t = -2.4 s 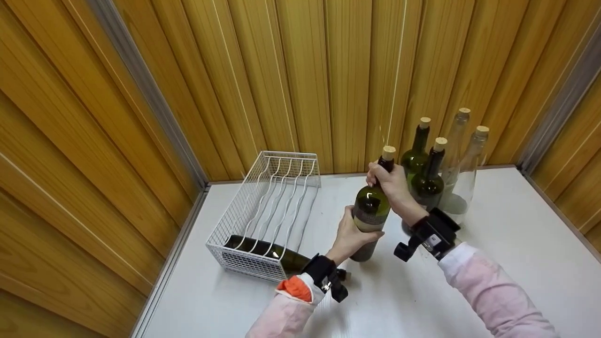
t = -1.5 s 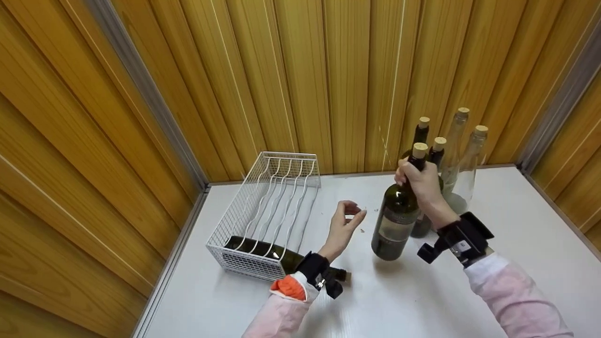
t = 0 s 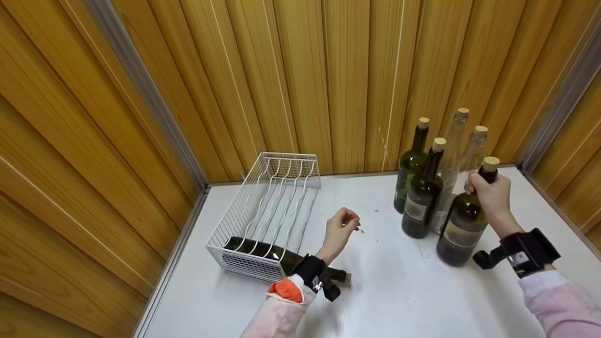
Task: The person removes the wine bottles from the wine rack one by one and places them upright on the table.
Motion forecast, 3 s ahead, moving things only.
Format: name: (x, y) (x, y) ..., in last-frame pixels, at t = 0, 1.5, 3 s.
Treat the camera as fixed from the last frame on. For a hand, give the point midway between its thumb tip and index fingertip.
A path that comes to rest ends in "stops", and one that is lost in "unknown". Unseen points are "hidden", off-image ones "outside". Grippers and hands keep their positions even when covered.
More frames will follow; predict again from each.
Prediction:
right hand: (475, 181) (487, 164) (338, 234)

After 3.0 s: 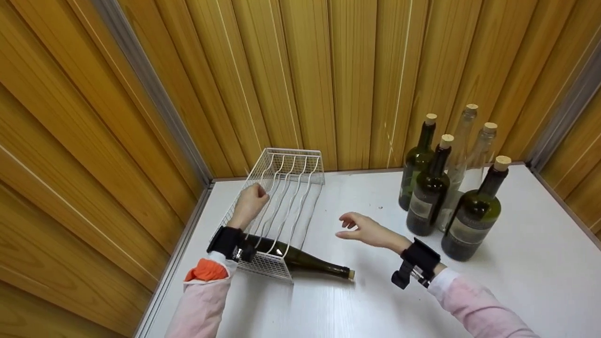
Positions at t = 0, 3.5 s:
right hand: (342, 231) (331, 274)

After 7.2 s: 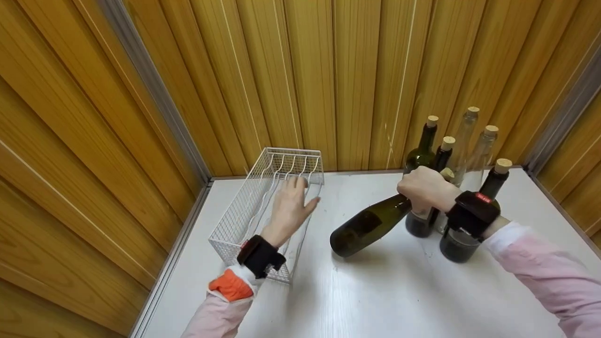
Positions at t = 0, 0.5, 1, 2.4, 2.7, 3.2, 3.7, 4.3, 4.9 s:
slender tapered olive-green wine bottle: (377, 220) (380, 218) (381, 219) (376, 227) (375, 225) (371, 211) (367, 204) (366, 205) (376, 211)
left hand: (316, 196) (357, 223) (364, 231) (368, 241) (367, 240) (364, 233) (364, 230) (371, 231) (382, 237)

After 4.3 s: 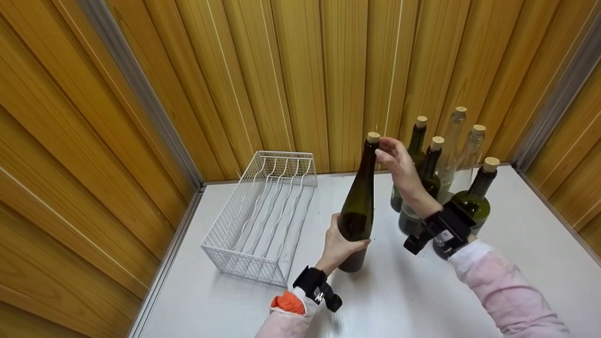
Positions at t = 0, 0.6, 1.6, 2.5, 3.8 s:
slender tapered olive-green wine bottle: (359, 207) (369, 212) (371, 215) (396, 219) (431, 216)
left hand: (365, 232) (375, 237) (377, 240) (376, 237) (372, 244)
right hand: (384, 148) (367, 156) (375, 167) (404, 172) (440, 174)

